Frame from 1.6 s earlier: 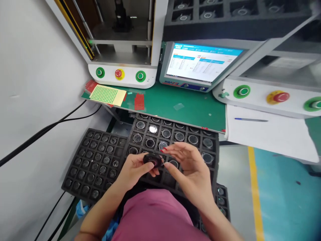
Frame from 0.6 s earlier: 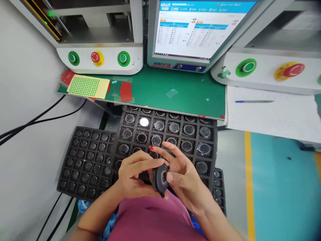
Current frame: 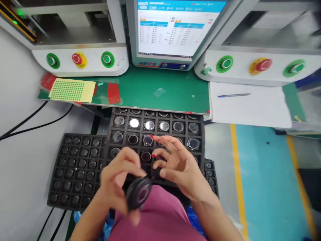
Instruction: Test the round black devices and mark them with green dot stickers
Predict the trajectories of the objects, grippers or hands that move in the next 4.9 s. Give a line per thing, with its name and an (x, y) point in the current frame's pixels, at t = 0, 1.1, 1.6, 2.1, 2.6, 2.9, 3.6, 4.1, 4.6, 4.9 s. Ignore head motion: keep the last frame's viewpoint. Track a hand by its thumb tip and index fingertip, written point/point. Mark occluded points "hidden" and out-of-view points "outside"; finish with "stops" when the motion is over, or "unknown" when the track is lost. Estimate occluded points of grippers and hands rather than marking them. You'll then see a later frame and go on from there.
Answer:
round black smartwatch: (139, 193) hidden (174, 216) (174, 203) (166, 186) (167, 186) (167, 187) (161, 171) (166, 175) (168, 177)
small red sticker: (151, 137) (187, 140) (199, 148) (199, 147) (167, 158) (170, 162) (166, 161) (165, 152) (154, 158) (162, 165)
right hand: (158, 175)/(163, 142) (183, 163)/(204, 146) (184, 169)/(223, 156) (193, 170)/(229, 158) (173, 194)/(182, 161) (172, 190)/(182, 161) (173, 192)/(181, 160) (177, 168)/(179, 156) (167, 172)/(172, 160) (170, 171)/(174, 163)

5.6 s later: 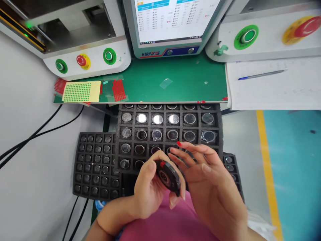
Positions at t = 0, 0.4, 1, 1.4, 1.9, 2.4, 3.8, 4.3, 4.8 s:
round black smartwatch: (168, 177) (168, 184) (165, 178) (155, 180) (162, 171) (169, 176) (147, 91) stops
small red sticker: (179, 144) (170, 147) (165, 154) (161, 155) (162, 151) (163, 149) hidden hidden hidden
left hand: (153, 157)/(172, 175) (162, 171)/(176, 184) (150, 155)/(168, 175) (153, 159)/(161, 183) (153, 153)/(165, 170) (179, 183)/(186, 181) (104, 151)/(102, 149) (109, 140)/(106, 139) (100, 137)/(100, 137)
right hand: (202, 159)/(196, 150) (189, 164)/(189, 154) (186, 174)/(183, 159) (181, 175)/(181, 161) (180, 170)/(179, 158) (176, 166)/(178, 158) unknown

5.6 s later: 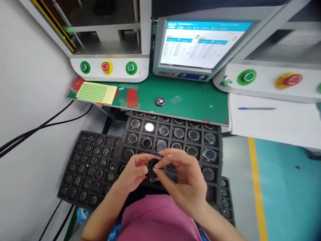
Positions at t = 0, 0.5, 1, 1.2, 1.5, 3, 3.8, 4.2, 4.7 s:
round black smartwatch: (153, 169) (163, 158) (170, 169) (177, 173) (186, 182) (187, 183) (191, 187) (188, 183) (174, 166)
small red sticker: hidden hidden (184, 145) (182, 151) (178, 158) hidden hidden hidden (174, 162)
left hand: (148, 169)/(156, 158) (162, 149)/(169, 151) (173, 170)/(174, 158) (179, 181)/(179, 164) (190, 205)/(186, 165) (193, 204)/(190, 160) (198, 211)/(201, 168) (195, 212)/(197, 164) (176, 163)/(181, 167)
right hand: (158, 171)/(166, 165) (215, 109)/(227, 103) (190, 155)/(203, 142) (183, 173)/(196, 152) (193, 169)/(189, 152) (204, 184)/(219, 175) (197, 190)/(207, 177) (197, 186)/(196, 169) (199, 167)/(198, 159)

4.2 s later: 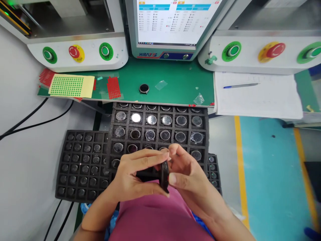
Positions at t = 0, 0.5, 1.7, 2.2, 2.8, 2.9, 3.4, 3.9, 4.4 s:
round black smartwatch: (165, 176) (152, 160) (169, 178) (176, 176) (171, 181) (171, 179) (177, 153) (203, 90) (192, 92)
small red sticker: hidden (152, 156) (164, 162) hidden hidden hidden hidden hidden hidden
left hand: (172, 203)/(171, 156) (153, 157)/(160, 160) (164, 163)/(173, 178) (166, 154)/(176, 177) (164, 159)/(175, 179) (163, 157)/(175, 178) (161, 139)/(178, 160) (139, 91)/(149, 87) (140, 90)/(143, 85)
right hand: (170, 180)/(175, 159) (176, 158)/(176, 149) (186, 184)/(175, 160) (165, 188)/(199, 153) (170, 193)/(201, 173) (169, 190)/(199, 171) (168, 173)/(194, 151) (190, 104)/(208, 93) (183, 102)/(191, 91)

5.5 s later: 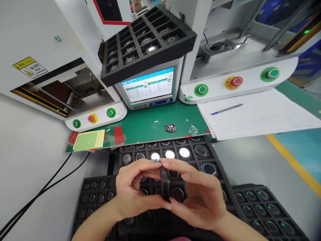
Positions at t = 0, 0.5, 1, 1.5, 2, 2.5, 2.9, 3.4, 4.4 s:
round black smartwatch: (165, 183) (172, 203) (142, 127) (142, 123) (142, 123) (142, 123) (142, 123) (105, 107) (89, 92)
round black smartwatch: (171, 127) (171, 127) (169, 128) (173, 118) stops
round black smartwatch: hidden hidden hidden hidden hidden (234, 55) (188, 116) hidden hidden
left hand: (172, 212)/(162, 165) outside/(173, 189) (144, 128)/(143, 124) (102, 91)/(105, 94) unknown
right hand: (168, 201)/(186, 183) (181, 219)/(202, 212) (169, 131)/(167, 122) (180, 109)/(177, 104) (216, 37)/(217, 38) (218, 60)/(229, 45) (186, 116)/(183, 112) (172, 120)/(170, 115) (171, 120)/(169, 117)

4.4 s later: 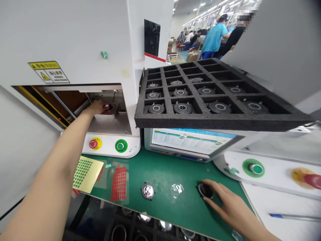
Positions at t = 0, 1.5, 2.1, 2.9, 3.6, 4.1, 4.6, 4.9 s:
round black smartwatch: (205, 189) (205, 189) (205, 189) (205, 188) (301, 118) (297, 117) (293, 115) (293, 115)
left hand: (110, 108)/(108, 106) (114, 103)/(110, 105) (106, 106)/(108, 104) (107, 107)/(108, 106) unknown
right hand: (206, 195)/(200, 184) (206, 194)/(200, 184) (205, 193)/(200, 184) (206, 193)/(201, 184) (287, 120)/(290, 113) unknown

